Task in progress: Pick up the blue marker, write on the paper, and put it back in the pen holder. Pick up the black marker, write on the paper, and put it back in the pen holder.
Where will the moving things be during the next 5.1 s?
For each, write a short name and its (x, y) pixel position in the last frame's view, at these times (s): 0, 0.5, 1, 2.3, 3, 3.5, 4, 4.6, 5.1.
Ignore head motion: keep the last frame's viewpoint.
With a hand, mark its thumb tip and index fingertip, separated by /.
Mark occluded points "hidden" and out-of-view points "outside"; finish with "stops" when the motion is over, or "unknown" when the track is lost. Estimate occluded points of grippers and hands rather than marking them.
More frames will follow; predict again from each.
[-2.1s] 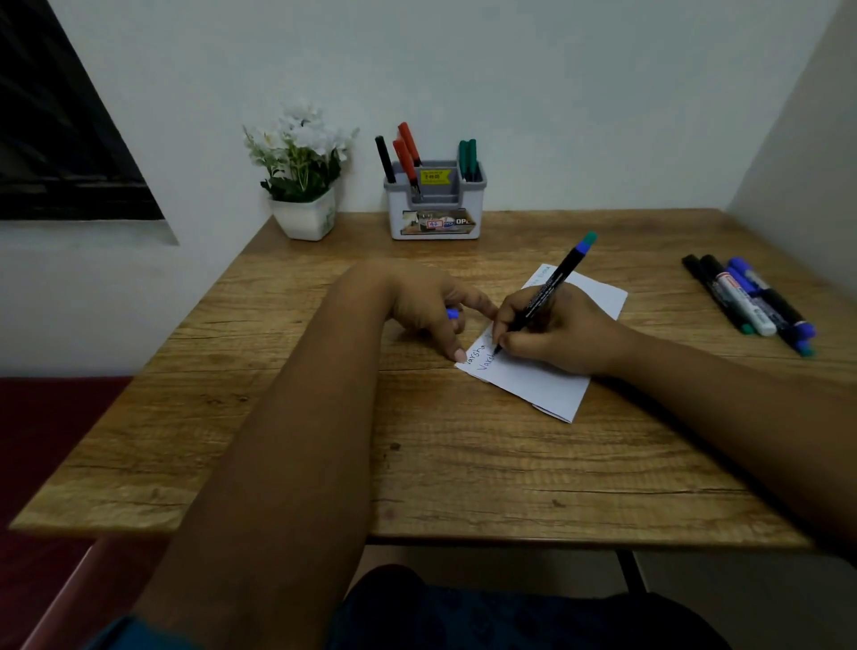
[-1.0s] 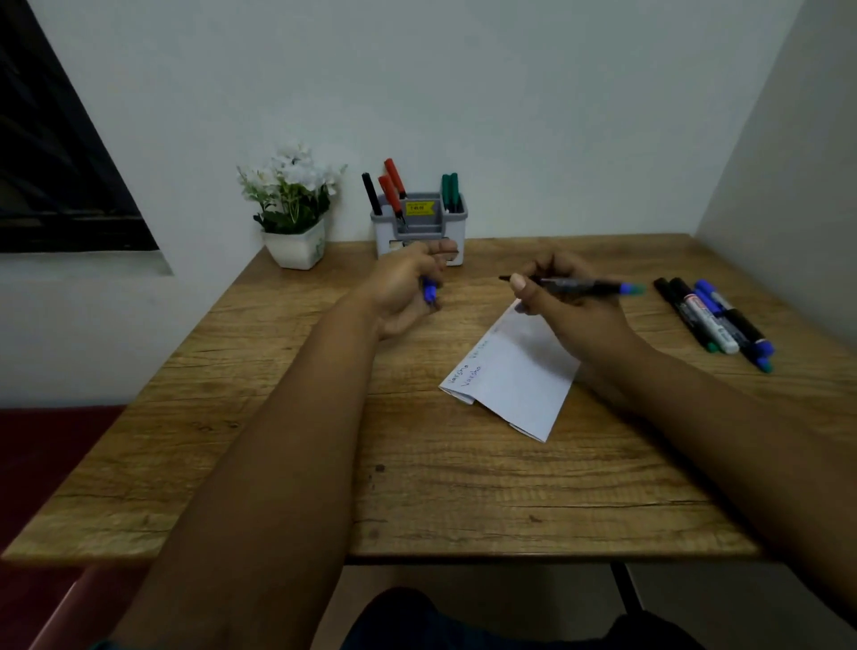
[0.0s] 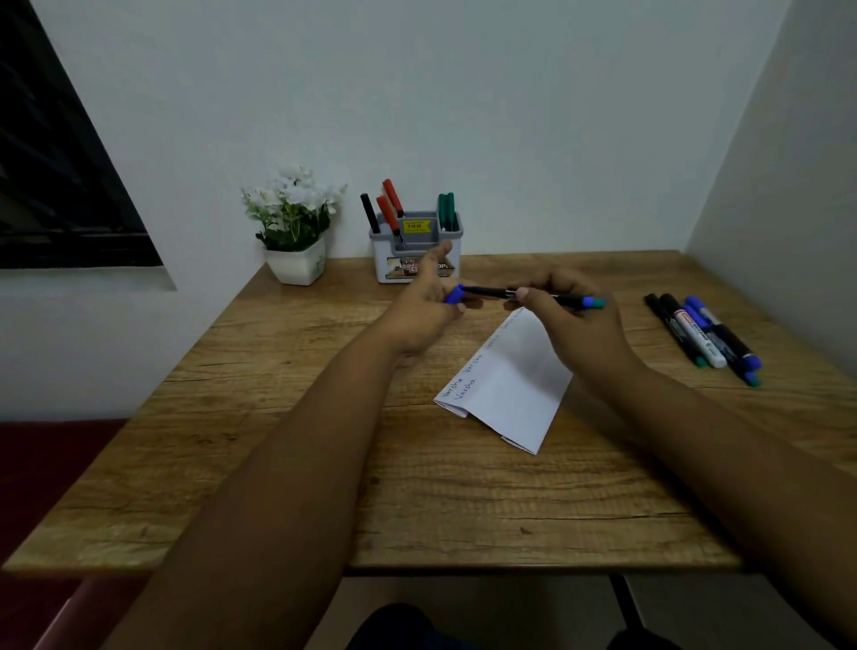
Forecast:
slim marker with blue cap: (522, 296) (478, 333) (442, 315) (400, 222) stops
slim black marker: (675, 330) (675, 330) (675, 330) (675, 330) (669, 322) (521, 314) (525, 318) (559, 307) (534, 317)
left hand: (461, 314)/(449, 248) (431, 249)/(425, 248) (399, 244)/(401, 233) (393, 250)/(389, 252) (493, 282)/(482, 268) (503, 311)/(495, 314) (497, 331)/(474, 299) (474, 388)/(490, 344) (477, 389)/(494, 348)
right hand: (518, 289)/(511, 292) (473, 337)/(459, 318) (444, 333)/(430, 321) (446, 224)/(407, 162) (670, 321)/(671, 319) (509, 311)/(502, 308) (511, 316)/(480, 285) (524, 279)/(498, 313) (491, 356)/(485, 359)

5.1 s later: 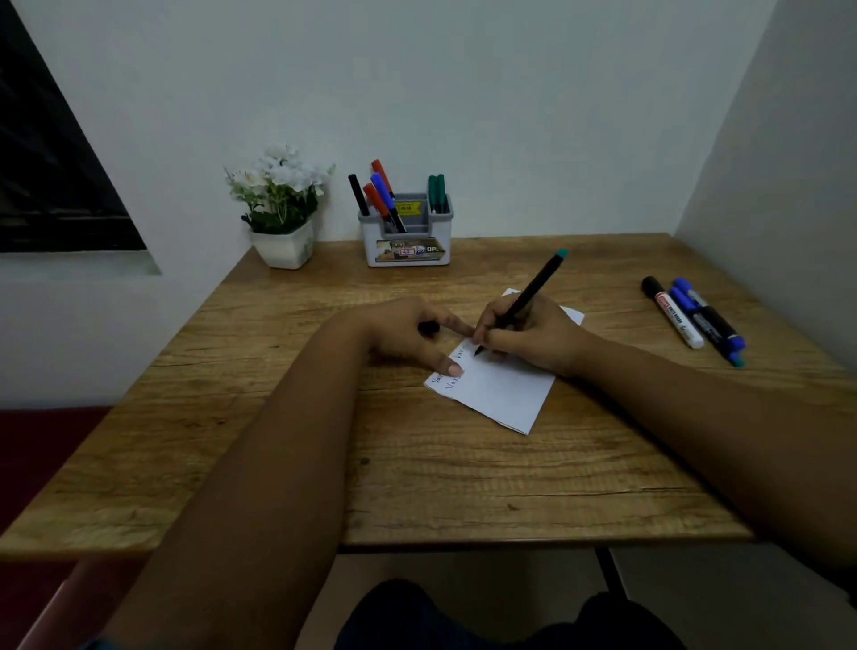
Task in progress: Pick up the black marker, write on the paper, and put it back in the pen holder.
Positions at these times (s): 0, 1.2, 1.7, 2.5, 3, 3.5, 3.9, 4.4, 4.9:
right hand: (481, 338)/(475, 341) (477, 340)/(472, 342) (475, 343)/(470, 342) (485, 339)/(481, 342) (480, 341)/(476, 343) (483, 334)/(479, 335) (484, 333)/(480, 334) (491, 325)/(488, 330) (491, 326)/(488, 332)

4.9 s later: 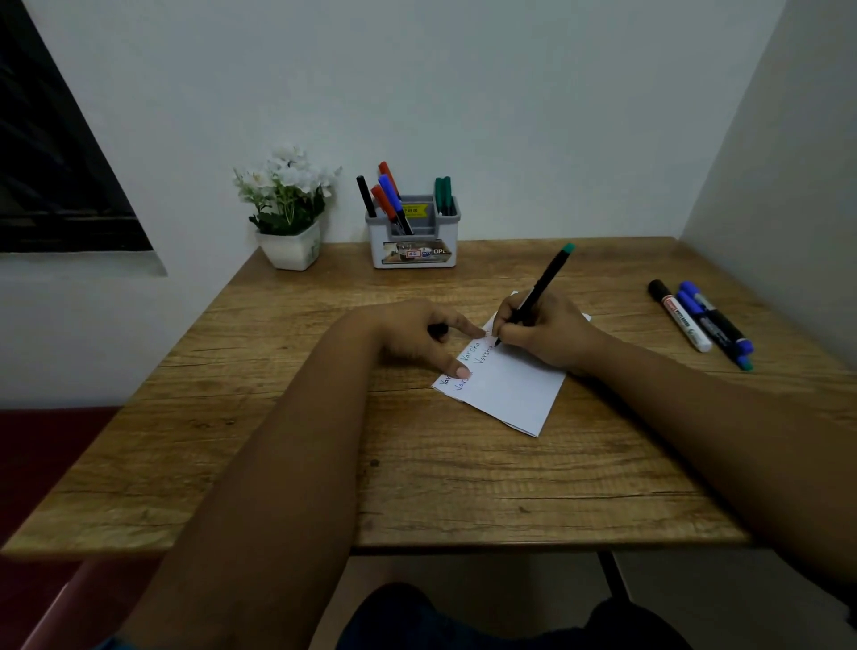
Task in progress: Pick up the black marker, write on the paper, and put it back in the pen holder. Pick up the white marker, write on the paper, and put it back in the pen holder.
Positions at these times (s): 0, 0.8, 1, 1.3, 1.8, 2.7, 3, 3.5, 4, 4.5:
slim black marker: (536, 292) (535, 286) (532, 289) (507, 299) (474, 286) (448, 168) (444, 194) stops
white marker with black cap: (679, 316) (679, 316) (679, 316) (679, 316) (679, 316) (679, 316) (679, 316) (678, 316) (606, 288) (525, 308)
left hand: (473, 374)/(490, 331) (460, 312)/(471, 311) (458, 313)/(469, 314) (471, 306)/(485, 301) (443, 273)/(445, 254) (425, 267)/(385, 212) (437, 270)/(410, 222) (509, 302)/(527, 284) (486, 283)/(499, 254) (511, 302)/(512, 311)
right hand: (499, 328)/(496, 335) (515, 278)/(515, 286) (507, 283)/(502, 290) (481, 306)/(477, 297) (513, 244)/(496, 263) (447, 191)/(453, 116) (469, 171)/(460, 140) (679, 292)/(684, 293) (603, 286)/(597, 278) (510, 312)/(517, 315)

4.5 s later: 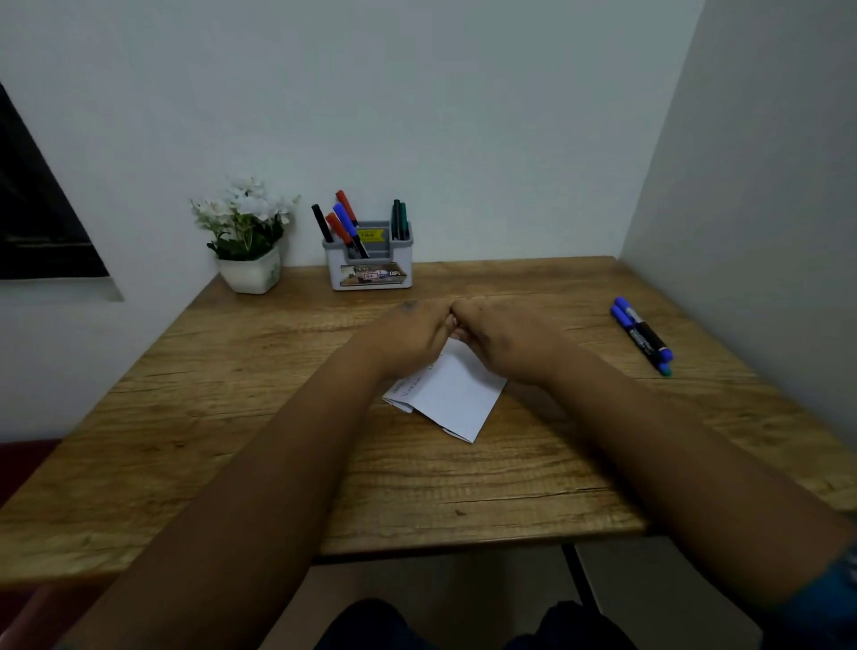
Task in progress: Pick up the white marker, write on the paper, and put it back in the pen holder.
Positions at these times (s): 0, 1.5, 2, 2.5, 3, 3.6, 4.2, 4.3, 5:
white marker with black cap: (471, 326) (495, 275) (496, 321) (493, 319) (495, 319) (498, 317) (498, 314) (501, 313) (504, 308)
left hand: (454, 320)/(456, 328) (450, 378)/(456, 337) (445, 385)/(452, 348) stops
right hand: (453, 330)/(461, 332) (475, 275)/(464, 306) (458, 347)/(453, 341) (462, 345)/(457, 347) (463, 345)/(458, 347) (463, 343)/(461, 345) (465, 338)/(463, 341) (466, 339)/(465, 343) (468, 329)/(471, 336)

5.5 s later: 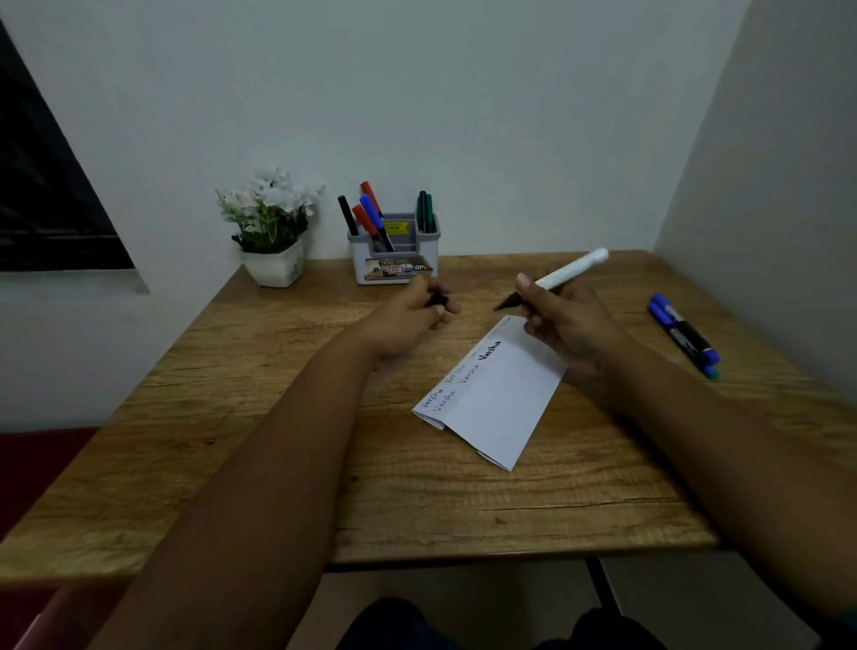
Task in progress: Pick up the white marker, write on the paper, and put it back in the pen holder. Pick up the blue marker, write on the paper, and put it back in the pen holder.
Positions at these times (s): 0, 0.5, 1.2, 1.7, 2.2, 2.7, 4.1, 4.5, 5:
white marker with black cap: (553, 279) (515, 296) (449, 295) (413, 233) (390, 174) (390, 206) (358, 230) stops
slim marker with blue cap: (682, 340) (682, 340) (682, 340) (682, 340) hidden hidden (665, 341) (542, 330) (568, 297)
left hand: (437, 310)/(445, 292) (461, 308)/(463, 299) (455, 292)/(449, 292) (363, 247)/(348, 226) (389, 263)/(371, 246) (400, 267)/(381, 249) (477, 314)/(480, 299) (511, 326)/(511, 306) (495, 328)/(473, 319)
right hand: (520, 274)/(520, 295) (507, 284)/(501, 295) (479, 298)/(484, 275) (411, 228)/(424, 177) (398, 170)/(385, 128) (405, 190)/(381, 165) (657, 324)/(664, 319) (519, 323)/(514, 322) (557, 300)/(524, 257)

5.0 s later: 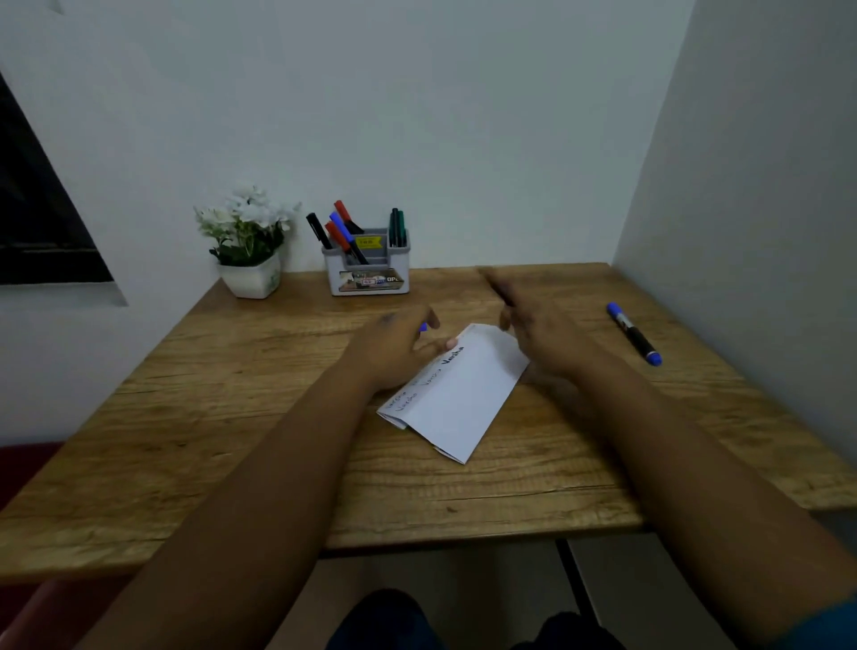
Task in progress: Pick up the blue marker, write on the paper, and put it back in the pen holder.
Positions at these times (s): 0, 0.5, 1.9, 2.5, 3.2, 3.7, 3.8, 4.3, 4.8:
slim marker with blue cap: (516, 304) (495, 295) (510, 312) (512, 310) (518, 306) (523, 301) (536, 288) (498, 287) (454, 298)
left hand: (455, 334)/(437, 327) (461, 375)/(460, 342) (462, 374)/(464, 341) (461, 374)/(463, 341) (461, 373)/(463, 342) (461, 375)/(462, 339) (461, 365)/(452, 322) (417, 302)/(428, 299) (441, 302)/(439, 302)
right hand: (512, 308)/(480, 268) (475, 307)/(479, 334) (480, 338)/(475, 342) (480, 335)/(478, 340) (486, 328)/(484, 336) (489, 322)/(488, 335) (497, 299)/(497, 304) (490, 279)/(475, 286) (466, 285)/(466, 284)

